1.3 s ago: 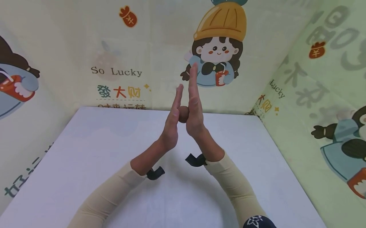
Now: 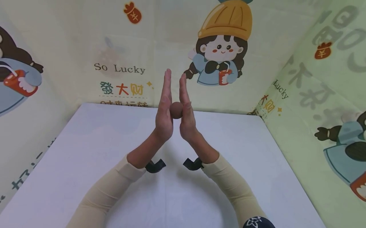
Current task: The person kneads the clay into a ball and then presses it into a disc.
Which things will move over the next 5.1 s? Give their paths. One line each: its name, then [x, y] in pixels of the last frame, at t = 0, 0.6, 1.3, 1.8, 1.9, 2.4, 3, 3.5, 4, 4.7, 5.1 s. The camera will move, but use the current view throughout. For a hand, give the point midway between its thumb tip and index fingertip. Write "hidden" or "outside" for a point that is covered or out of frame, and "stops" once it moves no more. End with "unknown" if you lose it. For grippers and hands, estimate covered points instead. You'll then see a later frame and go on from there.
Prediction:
brown clay lump: [176, 110] [168, 110] [170, 109] [174, 109] [175, 109] [180, 113] [181, 113] [177, 114] [172, 112] [171, 112] [174, 112]
left hand: [165, 82] [153, 74] [161, 77] [169, 84] [171, 85] [177, 93] [176, 94] [171, 89] [164, 81] [161, 80] [168, 85]
right hand: [184, 88] [174, 98] [177, 96] [180, 89] [181, 88] [188, 86] [190, 87] [184, 95] [178, 100] [177, 103] [179, 98]

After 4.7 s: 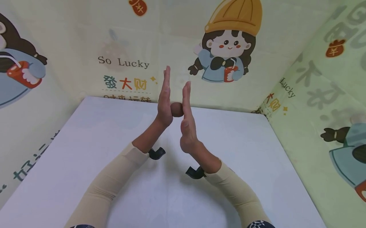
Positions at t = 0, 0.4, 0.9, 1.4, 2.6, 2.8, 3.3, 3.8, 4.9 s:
brown clay lump: [177, 110] [180, 109] [187, 110] [191, 110] [189, 112] hidden hidden hidden hidden
left hand: [167, 76] [174, 81] [183, 89] [185, 90] [186, 84] [193, 87] [194, 102] [187, 111] [167, 116]
right hand: [184, 101] [187, 96] [196, 87] [203, 83] [192, 94] [191, 97] [196, 126] [203, 145] [195, 134]

